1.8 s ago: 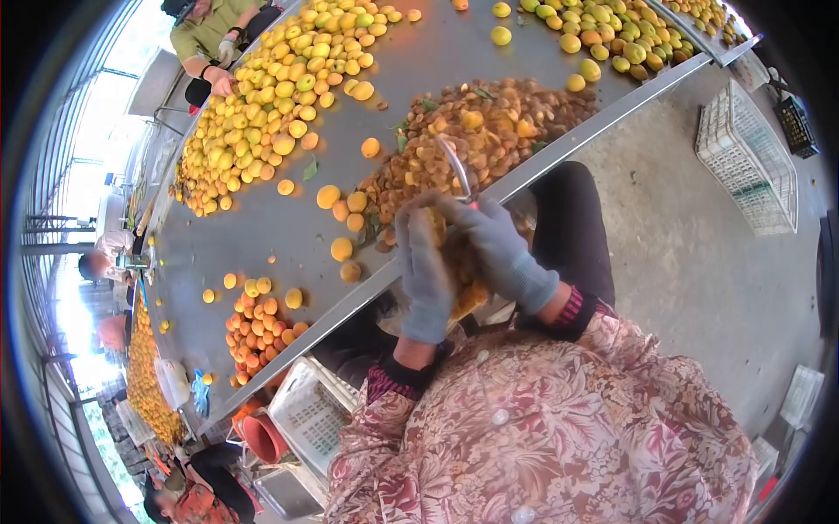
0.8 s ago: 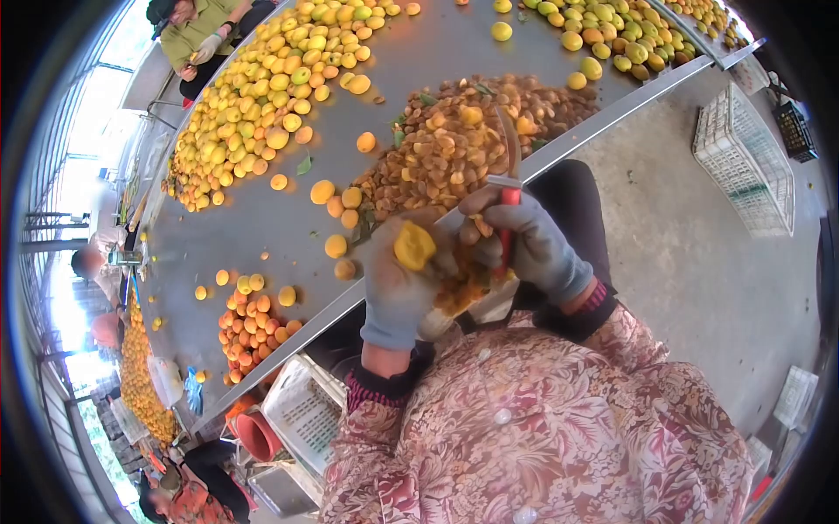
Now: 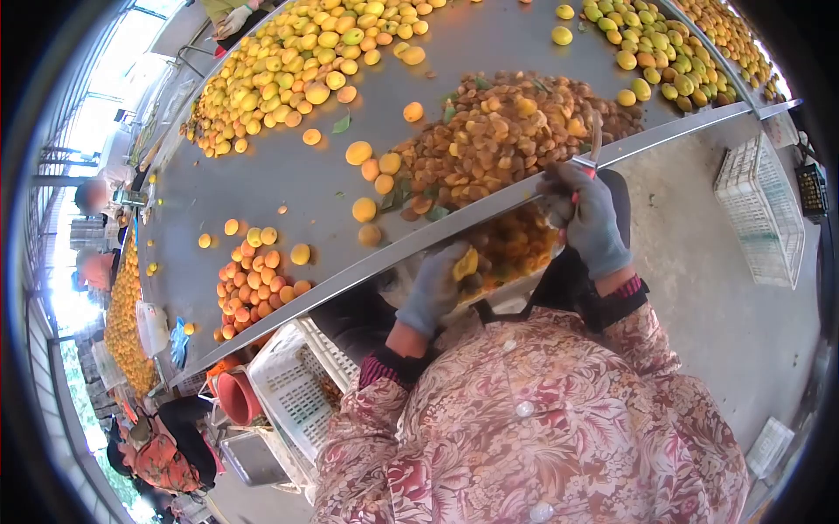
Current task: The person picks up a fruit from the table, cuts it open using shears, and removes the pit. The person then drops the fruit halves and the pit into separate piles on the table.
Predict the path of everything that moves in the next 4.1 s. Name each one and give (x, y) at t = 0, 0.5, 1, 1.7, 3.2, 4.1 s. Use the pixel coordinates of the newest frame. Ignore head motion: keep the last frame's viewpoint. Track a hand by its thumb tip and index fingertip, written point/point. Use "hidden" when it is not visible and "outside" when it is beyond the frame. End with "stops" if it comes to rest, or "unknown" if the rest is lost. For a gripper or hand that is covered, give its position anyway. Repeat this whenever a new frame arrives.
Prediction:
red-handled curved knife: (590, 161) (577, 163) (540, 172) (500, 259) (489, 262) (489, 237)
orange-yellow apricot: (370, 234) (370, 234) (366, 212) (415, 209) (435, 223) (458, 204)
left hand: (462, 244)/(481, 241) (336, 208)/(338, 206) (378, 225)/(372, 194) (423, 224)/(416, 182) (432, 243)/(442, 200) (445, 218)/(461, 205)
right hand: (566, 166)/(553, 170) (558, 172)/(540, 174) (531, 175)/(516, 180) (500, 284)/(494, 278) (500, 287)/(509, 263) (494, 256)/(497, 245)

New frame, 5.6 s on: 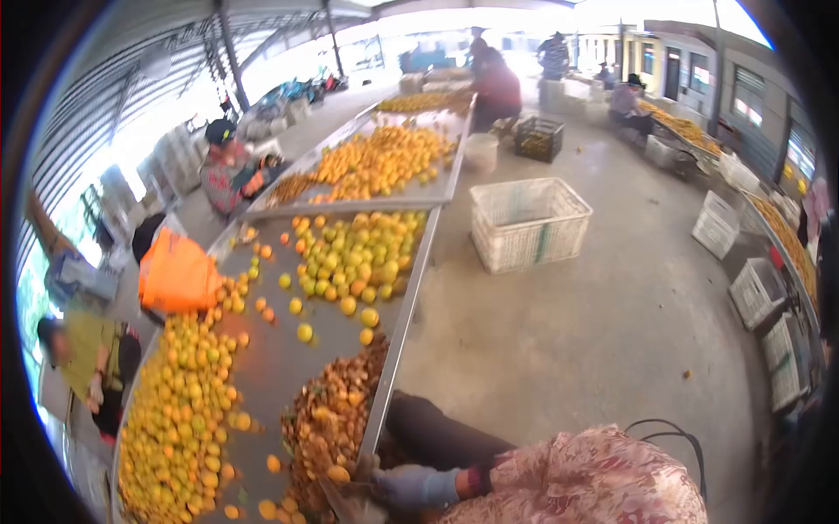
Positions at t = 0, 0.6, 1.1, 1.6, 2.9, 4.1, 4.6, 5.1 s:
red-handled curved knife: hidden (349, 464) (351, 464) hidden (354, 445) (331, 479) (328, 453) (331, 419)
orange-yellow apricot: (338, 474) (349, 492) hidden hidden (343, 502) (336, 496) (364, 507) hidden
left hand: (336, 466)/(337, 442) (363, 494)/(334, 483) (364, 491)/(344, 488) (298, 481)/(319, 478) (361, 499)/(332, 491) (347, 492)/(325, 489) (374, 508)/(360, 505) outside
right hand: (380, 493)/(376, 483) (346, 480)/(343, 481) (340, 481)/(352, 487) (323, 469)/(325, 479) (347, 460)/(345, 472) (328, 491)/(336, 481) (334, 475)/(334, 464) (334, 439)/(326, 429)

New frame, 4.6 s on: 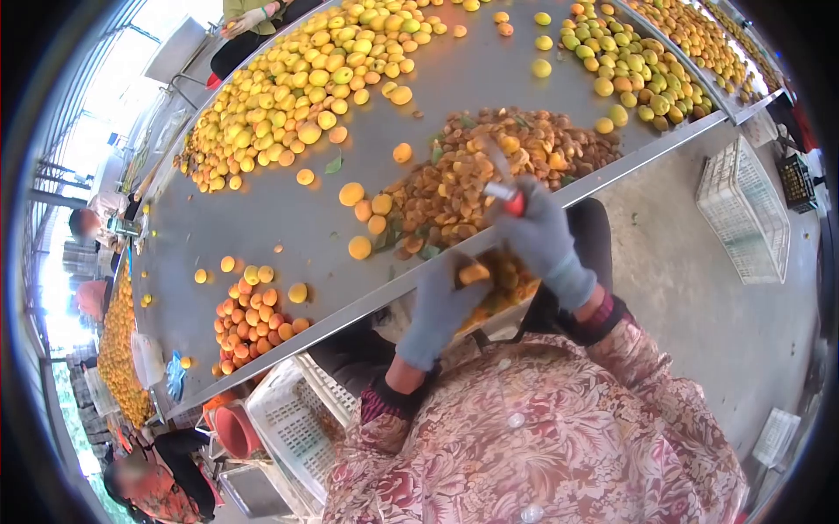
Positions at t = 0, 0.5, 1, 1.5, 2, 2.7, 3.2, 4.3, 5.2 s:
red-handled curved knife: (507, 189) (534, 160) (548, 190) (496, 261) (484, 280) (493, 282) (480, 273) (467, 259) (469, 254)
yellow apricot: (359, 248) (359, 248) (371, 231) (371, 240) (409, 238) (414, 248) (416, 241) (426, 234) (424, 219)
left hand: (482, 285)/(470, 269) (419, 299)/(411, 276) (381, 249)/(371, 211) (365, 265)/(366, 199) (382, 256)/(399, 204) (417, 270)/(411, 219) (410, 254)/(416, 218) (410, 245)/(443, 218) (401, 217)/(439, 212)
right hand: (490, 217)/(500, 205) (518, 180)/(515, 164) (550, 200)/(513, 207) (489, 285)/(471, 277) (481, 308)/(473, 293) (493, 309)/(505, 287) (493, 302)/(510, 283) (472, 289)/(491, 269) (467, 287)/(481, 271)

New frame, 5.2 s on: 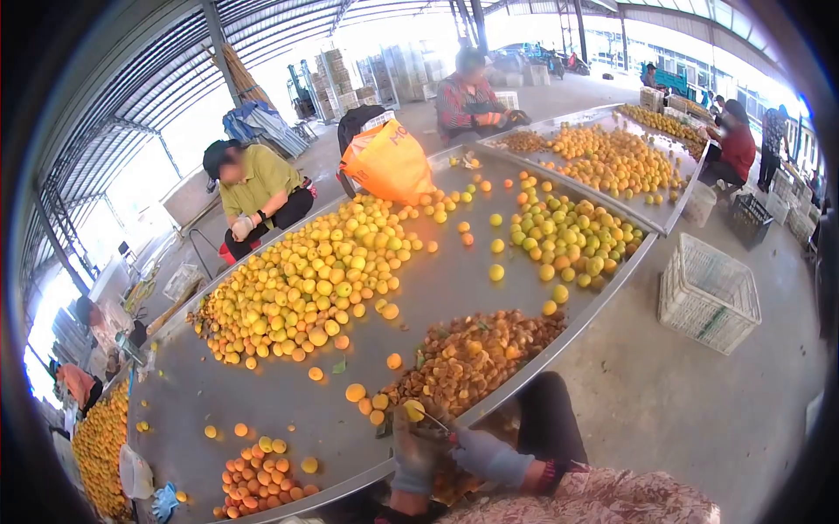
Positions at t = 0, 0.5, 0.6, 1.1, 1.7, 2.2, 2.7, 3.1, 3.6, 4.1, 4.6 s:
red-handled curved knife: (447, 431) (448, 427) (449, 427) (455, 423) (456, 437) (457, 396) (461, 395) (457, 392) (488, 374) (484, 382) (479, 390)
yellow apricot: (413, 410) (414, 409) (417, 410) (432, 406) (405, 407) (437, 420) (452, 414) (463, 409) (476, 404) (465, 422) (453, 412)
left hand: (397, 409)/(423, 405) (399, 408)/(428, 403) (403, 409)/(432, 404) (424, 408)/(439, 401) (390, 408)/(424, 408) (438, 421)/(434, 406) (459, 425)/(440, 417) (452, 409)/(447, 400) (447, 436)/(446, 429) (472, 432)/(459, 405) (461, 422)/(454, 405)
right hand: (448, 453)/(458, 442) (452, 449)/(461, 434) (452, 450)/(461, 434) (455, 444)/(463, 429) (455, 448)/(461, 436) (449, 403)/(444, 406) (448, 401)/(443, 411) (447, 394)/(453, 402) (483, 381)/(465, 400) (470, 400)/(458, 410) (465, 402)/(458, 399)

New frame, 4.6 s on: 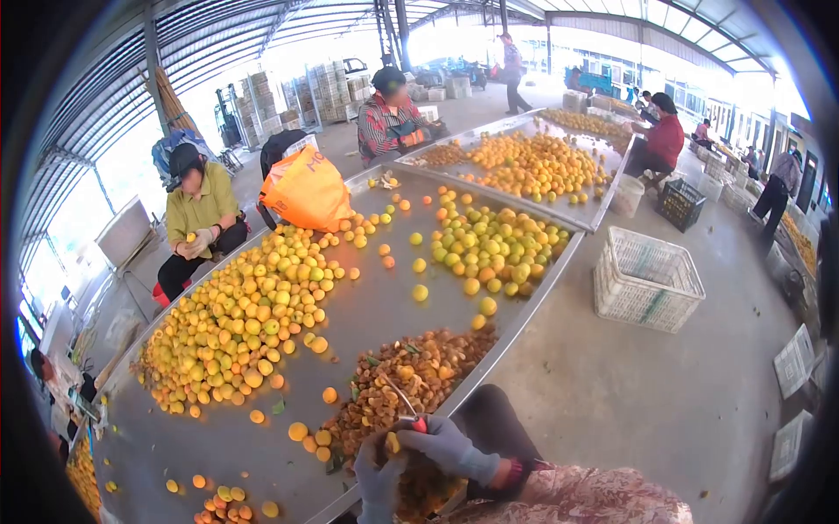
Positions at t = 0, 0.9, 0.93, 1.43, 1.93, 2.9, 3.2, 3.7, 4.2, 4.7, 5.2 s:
red-handled curved knife: (414, 418) (444, 374) (448, 375) (454, 347) (450, 359) (459, 370) (435, 380) (452, 383) (420, 404) (402, 468) (413, 479)
yellow apricot: (392, 443) (394, 460) (396, 459) hidden hidden (409, 425) (415, 481) hidden hidden hidden hidden
large yellow apricot: (298, 431) (298, 431) (298, 431) (298, 431) (298, 431) (298, 431) (298, 431) (298, 431) (304, 434) (336, 459) (349, 459)
left hand: (402, 451)/(393, 435) (408, 465)/(388, 454) (409, 465)/(387, 454) (441, 426)/(432, 408) (449, 421)/(436, 407) (414, 437)/(403, 417) (420, 490)/(410, 463) (288, 440)/(277, 428) (305, 445)/(295, 414) (340, 473)/(325, 434) (370, 468)/(336, 437)
right hand: (402, 432)/(394, 429) (417, 390)/(395, 386) (416, 392)/(395, 388) (433, 358)/(428, 355) (443, 369)/(440, 369) (435, 395)/(439, 400) (419, 397)/(416, 391) (440, 392)/(432, 388) (411, 415)/(402, 417) (407, 481)/(398, 481) (414, 490)/(421, 492)

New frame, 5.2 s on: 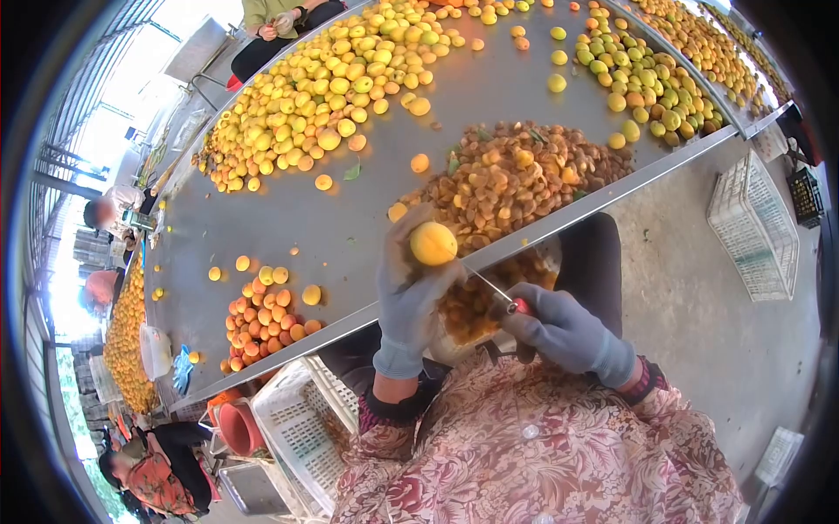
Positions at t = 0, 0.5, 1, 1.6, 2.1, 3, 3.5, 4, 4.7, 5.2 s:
red-handled curved knife: (509, 300) (510, 303) (502, 301) (502, 299) (504, 283) (505, 255) (499, 260) (500, 258) (502, 260) (505, 251)
large yellow apricot: (433, 244) (418, 239) (442, 247) (446, 249) (449, 236) (459, 228) (462, 226) (466, 230) (469, 225) (479, 223)
left hand: (458, 265)/(423, 208) (382, 244)/(446, 221) (411, 242)/(447, 230) (437, 247)/(441, 232) (428, 225)/(444, 229) (434, 221)/(454, 221) (442, 216)/(492, 212) (459, 232)/(484, 228) (446, 212)/(476, 218) (453, 206)/(488, 215)
right hand: (506, 317)/(508, 321) (507, 321)/(508, 317) (501, 322)/(518, 318) (499, 318)/(512, 310) (488, 307)/(497, 292) (513, 284)/(511, 268) (498, 282)/(511, 272) (502, 285)/(510, 262) (497, 283)/(505, 257) (504, 281)/(512, 260)

